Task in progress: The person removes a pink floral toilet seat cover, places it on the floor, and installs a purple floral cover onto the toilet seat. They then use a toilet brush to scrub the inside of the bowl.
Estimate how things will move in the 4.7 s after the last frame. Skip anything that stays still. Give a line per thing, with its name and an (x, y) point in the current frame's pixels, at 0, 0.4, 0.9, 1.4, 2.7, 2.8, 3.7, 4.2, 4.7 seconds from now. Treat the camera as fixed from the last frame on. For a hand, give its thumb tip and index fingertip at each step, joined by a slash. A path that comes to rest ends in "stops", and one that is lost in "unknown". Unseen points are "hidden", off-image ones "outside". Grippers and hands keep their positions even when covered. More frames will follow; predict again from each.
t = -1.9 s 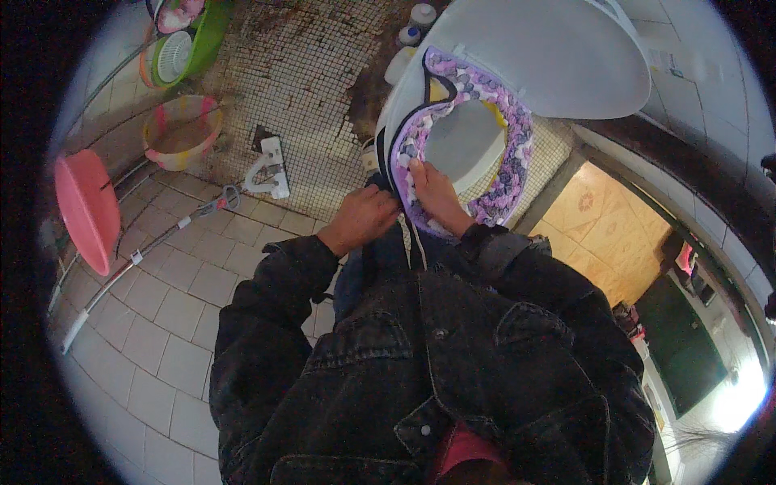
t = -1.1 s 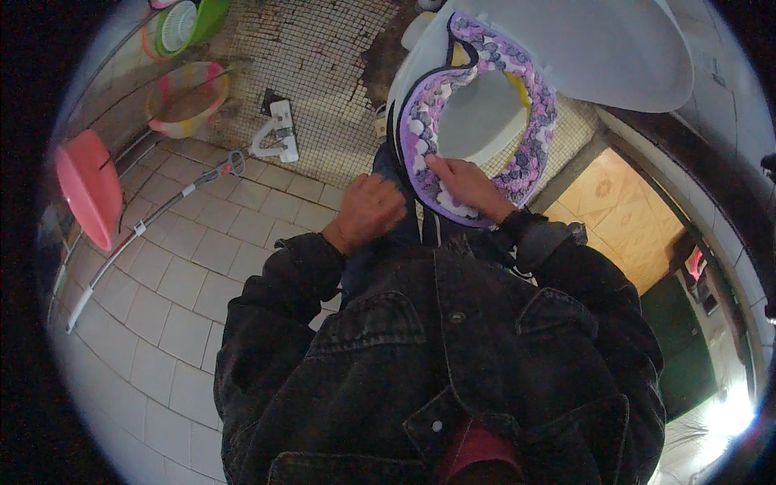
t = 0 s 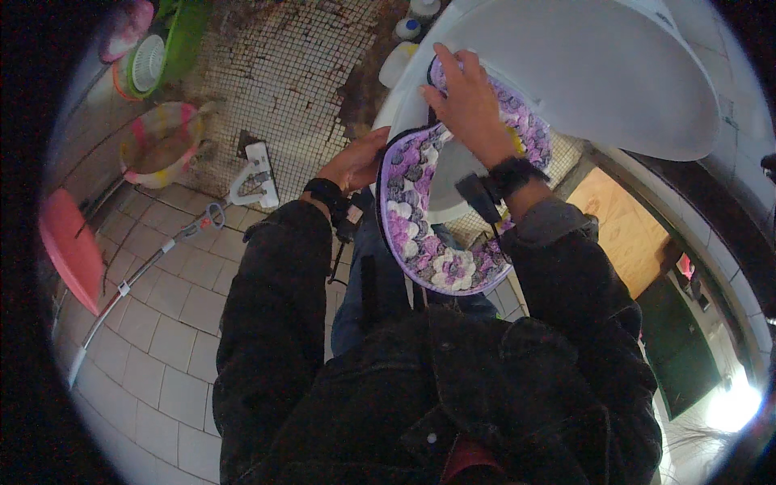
purple floral toilet seat cover: (458, 176) (461, 196) (473, 210) (464, 180) (459, 167) (454, 166) (451, 148) (461, 142) (450, 133)
left hand: (397, 131)/(412, 131) (404, 136)/(419, 130) (413, 145)/(422, 135) (408, 120)/(414, 97) (397, 56)/(417, 66) (385, 72)/(396, 73) (367, 148)/(365, 141) (373, 125)/(371, 118) (433, 20)/(425, 14)
right hand: (441, 98)/(450, 62) (449, 146)/(459, 120) (444, 146)/(450, 142) (444, 72)/(447, 70) (404, 192)/(398, 199) (396, 190)/(391, 196) (383, 183)/(390, 186) (387, 179)/(398, 182) (431, 162)/(433, 157)

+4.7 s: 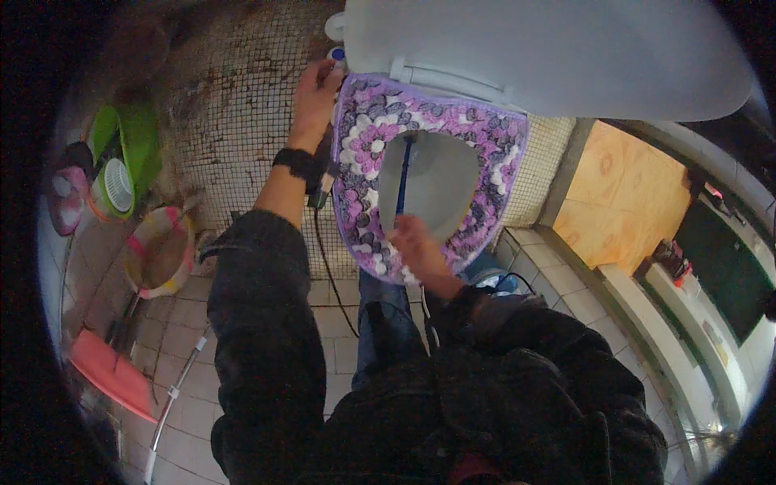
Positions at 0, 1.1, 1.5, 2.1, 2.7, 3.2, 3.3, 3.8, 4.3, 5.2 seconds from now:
purple floral toilet seat cover: (427, 173) (430, 178) (434, 176) (432, 178) (503, 237) (543, 93) (543, 89) (543, 65) stops
blue toilet brush: (404, 179) (404, 179) (404, 179) (404, 179) (404, 179) (404, 179) (404, 179) (404, 179) (421, 187) (426, 164)
left hand: (342, 72)/(335, 66) (364, 90)/(350, 91) (363, 85)/(347, 85) (372, 273)/(373, 268) (336, 433)/(346, 403) (368, 364)/(378, 347) (357, 353)/(368, 337) (290, 304)/(298, 294) (290, 307)/(297, 297) (331, 313)/(338, 301)
right hand: (406, 225)/(411, 214) (528, 138)/(533, 142) (535, 127)/(536, 133) (466, 258)/(461, 258) (627, 324)/(610, 316) (706, 211)/(695, 188) (706, 214)/(699, 192) (409, 222)/(425, 208) (422, 241)/(424, 230) (460, 222)/(461, 204)

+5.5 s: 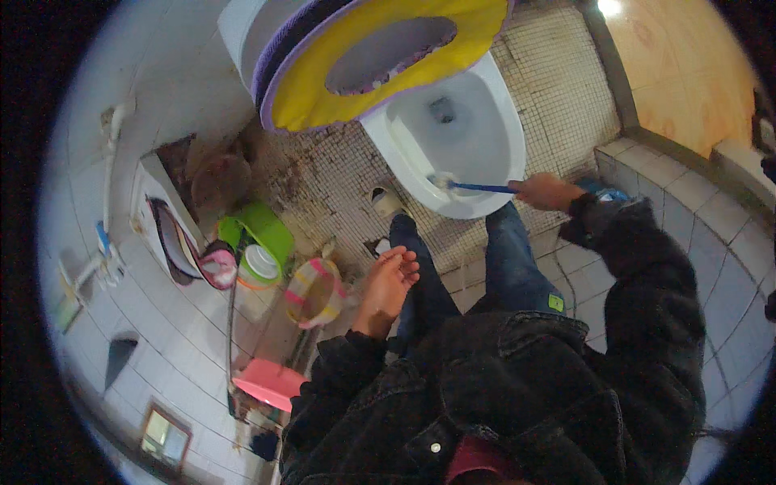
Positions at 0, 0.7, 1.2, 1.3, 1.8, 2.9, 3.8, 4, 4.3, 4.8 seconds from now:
blue toilet brush: (477, 187) (444, 111) (431, 131) (437, 131) (470, 104) (469, 128) (456, 190) (423, 142) (455, 158) (458, 168)
left hand: (395, 257)/(400, 250) (344, 204)/(349, 199) (347, 203)/(353, 198) (347, 201)/(353, 197) (338, 201)/(343, 197) (318, 212)/(324, 208) (326, 233)/(331, 228) (331, 236)/(336, 231) (329, 209)/(334, 207) (245, 72)/(248, 51)
right hand: (520, 198)/(514, 189) (464, 136)/(461, 147) (447, 157)/(450, 158) (459, 163)/(463, 163) (472, 126)/(458, 133) (473, 152)/(463, 162) (475, 185)/(480, 181) (445, 160)/(447, 157) (481, 167)/(485, 165) (475, 191)/(479, 193)

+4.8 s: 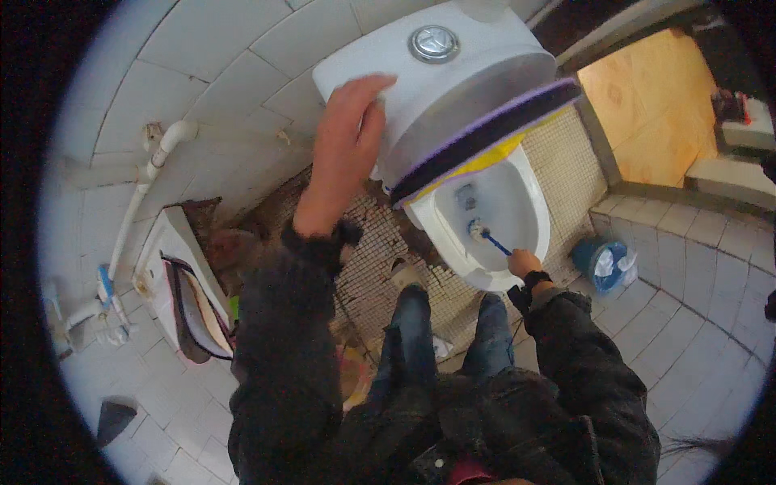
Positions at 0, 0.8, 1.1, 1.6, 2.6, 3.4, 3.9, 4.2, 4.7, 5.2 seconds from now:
blue toilet brush: (496, 244) (493, 202) (493, 179) (482, 209) (511, 228) (512, 196) (510, 217) (505, 184) (509, 189) (500, 201)
left hand: (378, 113)/(389, 91) (432, 31)/(448, 15) (434, 8)/(432, 11) (422, 23)/(427, 11) unknown
right hand: (512, 264)/(514, 265) (499, 233)/(497, 232) (490, 198)/(490, 203) (506, 244)/(504, 237) (521, 257)/(521, 253) (512, 216)/(512, 216) (515, 249)/(518, 242) (505, 204)/(501, 207) (517, 221)/(519, 214) (502, 229)/(495, 230)

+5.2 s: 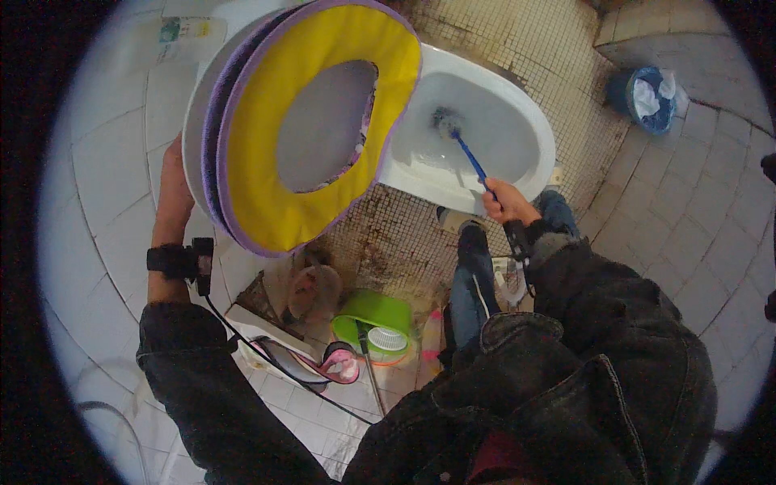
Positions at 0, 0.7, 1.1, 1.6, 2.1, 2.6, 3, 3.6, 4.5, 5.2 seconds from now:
blue toilet brush: (470, 156) (538, 204) (465, 156) (477, 160) (503, 239) (528, 219) (539, 222) (533, 215) (567, 207) (553, 179)
left hand: (213, 150)/(213, 132) (311, 396)/(304, 376) (432, 374)/(429, 360) (439, 345)/(442, 333) (424, 366)/(428, 356) (437, 355)/(440, 345) (438, 354)/(441, 345) (458, 353)/(458, 343) (239, 322)/(221, 292) (222, 138)/(237, 166)
right hand: (489, 183)/(484, 187) (569, 223)/(568, 218) (488, 189)/(486, 185) (500, 169)/(506, 169) (546, 271)/(537, 258) (553, 229)/(553, 223) (568, 230)/(571, 225) (567, 221)/(566, 214) (621, 198)/(609, 192) (599, 172)/(587, 168)

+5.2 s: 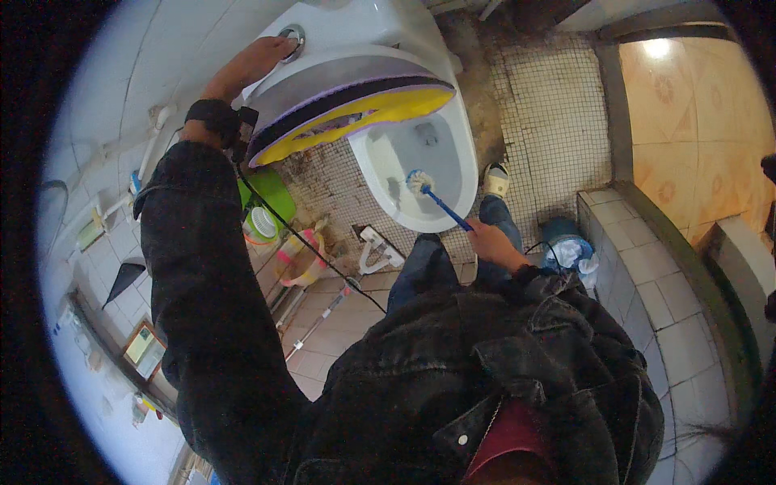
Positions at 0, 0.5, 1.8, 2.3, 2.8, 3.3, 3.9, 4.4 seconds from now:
blue toilet brush: (446, 209) (437, 210) (525, 122) (464, 42) hidden hidden hidden hidden
left hand: (297, 41)/(288, 53) (222, 86)/(233, 73) (396, 249)/(404, 242) (411, 271)/(416, 262) (369, 285)/(375, 277) (300, 321)/(303, 315) (260, 322)/(260, 315) (260, 255)/(248, 251)
right hand: (471, 231)/(469, 223) (459, 236)/(460, 226) (555, 151)/(548, 147) (506, 2)/(482, 11) (478, 161)/(473, 162) (300, 308)/(306, 306) (240, 313)/(245, 311) (234, 269)/(229, 263)

